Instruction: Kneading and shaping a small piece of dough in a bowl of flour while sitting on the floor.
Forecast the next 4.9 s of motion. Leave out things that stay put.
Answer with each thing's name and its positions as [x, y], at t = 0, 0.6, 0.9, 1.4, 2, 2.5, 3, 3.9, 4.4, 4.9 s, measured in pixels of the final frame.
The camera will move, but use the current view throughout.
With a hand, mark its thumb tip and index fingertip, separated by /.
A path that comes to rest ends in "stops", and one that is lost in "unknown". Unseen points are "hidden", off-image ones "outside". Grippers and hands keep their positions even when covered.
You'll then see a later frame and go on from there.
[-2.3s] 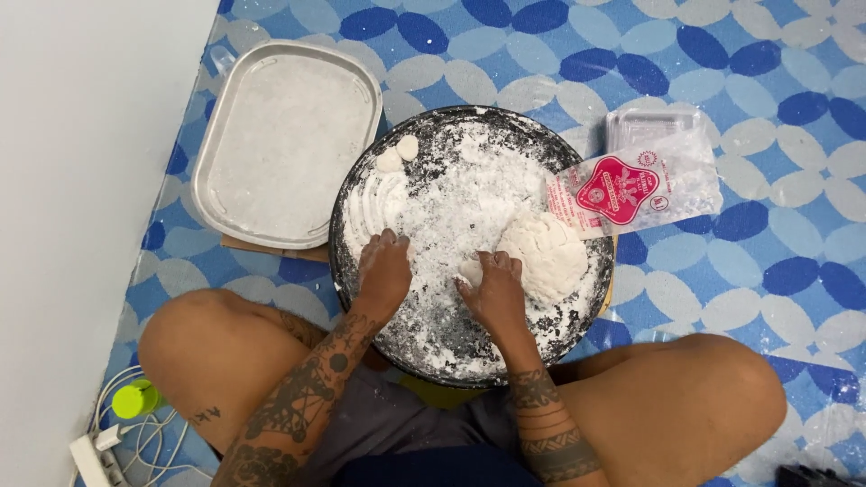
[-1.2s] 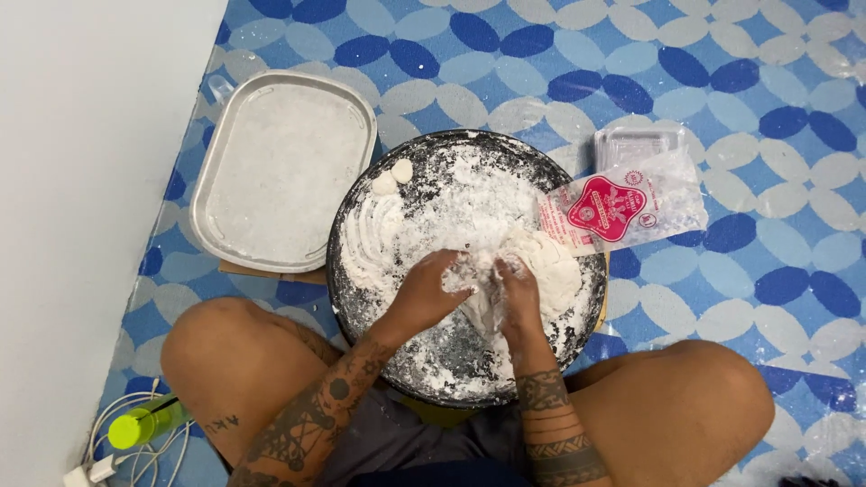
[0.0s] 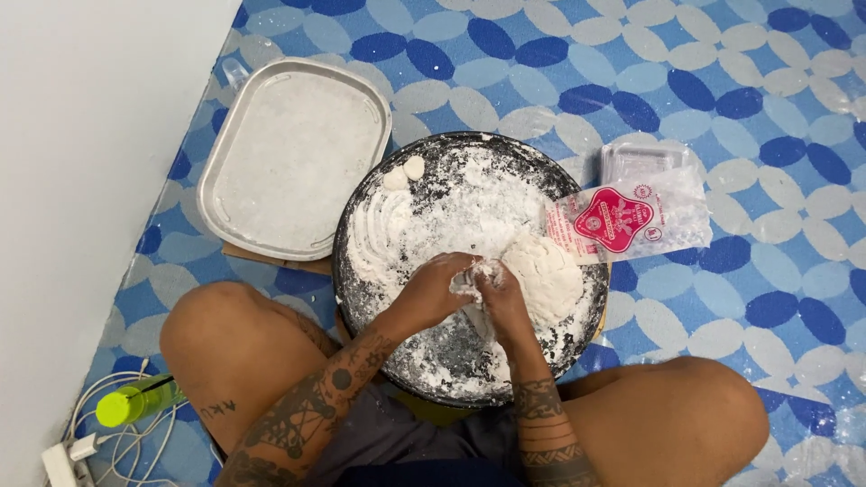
small clear plastic bag: [478, 308] [472, 296] [467, 297] stops
left hand: [466, 300]/[472, 265] [409, 273]/[409, 249] [408, 290]/[404, 285] [389, 276]/[397, 266] [392, 277]/[389, 247] [391, 277]/[392, 265] [392, 275]/[384, 267] [392, 279]/[390, 240] [397, 271]/[394, 252] [399, 277]/[402, 271]

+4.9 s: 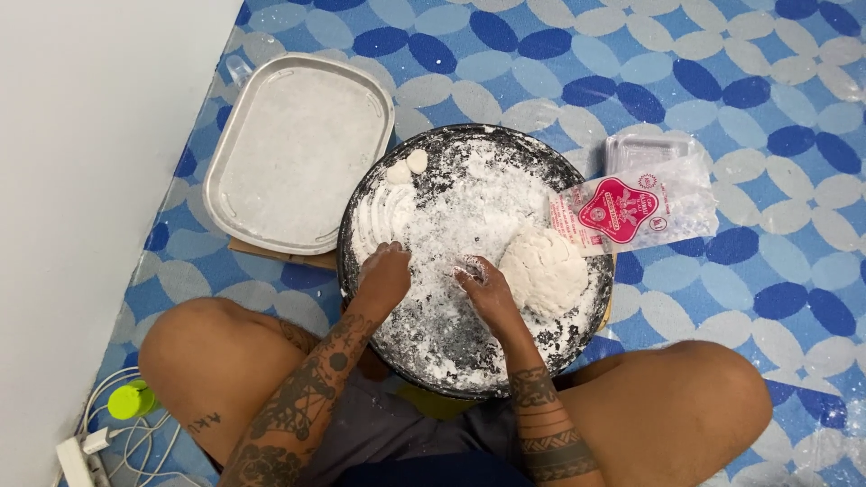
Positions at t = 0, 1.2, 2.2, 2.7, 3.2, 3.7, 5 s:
small piece of white dough: hidden [455, 263] [485, 261] stops
small clear plastic bag: [467, 288] [465, 291] [487, 298] stops
left hand: [404, 270]/[406, 265] [452, 271]/[450, 252] [472, 277]/[478, 260] [471, 271]/[463, 251] [471, 276]/[474, 266] [470, 268]/[459, 255] [474, 268]/[459, 258]
right hand: [466, 281]/[469, 270] [467, 275]/[464, 267] [495, 279]/[514, 267] [490, 273]/[491, 262] [496, 281]/[491, 274] [490, 271]/[494, 259] [488, 274]/[488, 265]

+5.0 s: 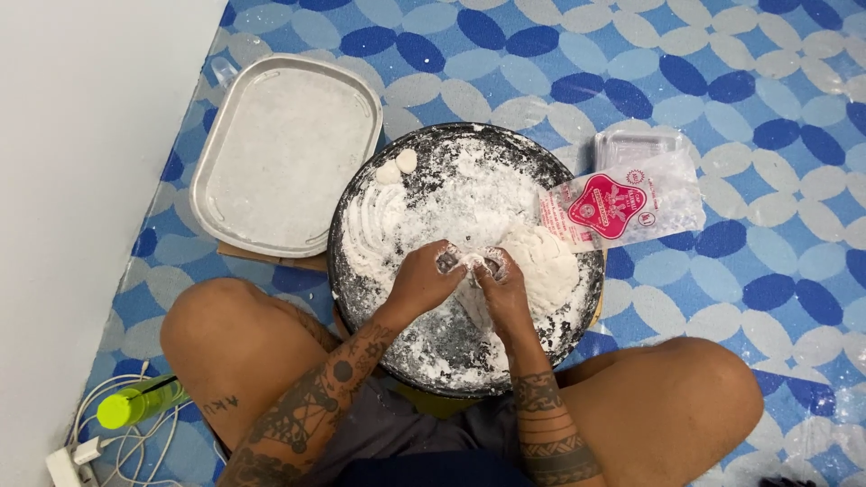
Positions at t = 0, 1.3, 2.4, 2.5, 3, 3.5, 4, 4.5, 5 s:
left hand: [465, 267]/[451, 257] [456, 260]/[448, 256] [472, 278]/[467, 256] [460, 266]/[458, 253] [466, 277]/[447, 256] [460, 258]/[446, 241] [458, 265]/[461, 255] [445, 258]/[452, 247] [471, 279]/[475, 262]
right hand: [480, 273]/[479, 264] [474, 275]/[474, 262] [496, 272]/[489, 266] [495, 279]/[488, 274] [485, 272]/[481, 266] [498, 279]/[494, 270] [469, 270]/[478, 253] [479, 279]/[483, 265] [490, 269]/[487, 267]

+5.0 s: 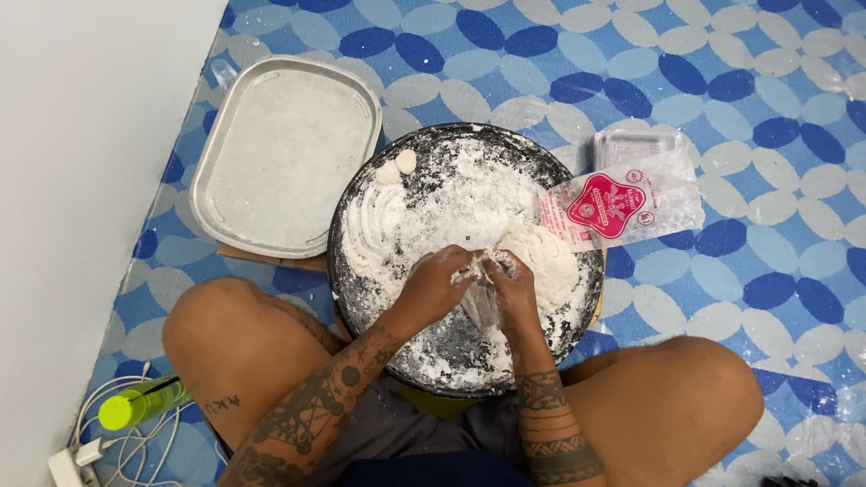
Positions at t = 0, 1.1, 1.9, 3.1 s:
left hand: [470, 279]/[474, 262] [468, 275]/[463, 249] [466, 278]/[459, 254] [448, 263]/[446, 241]

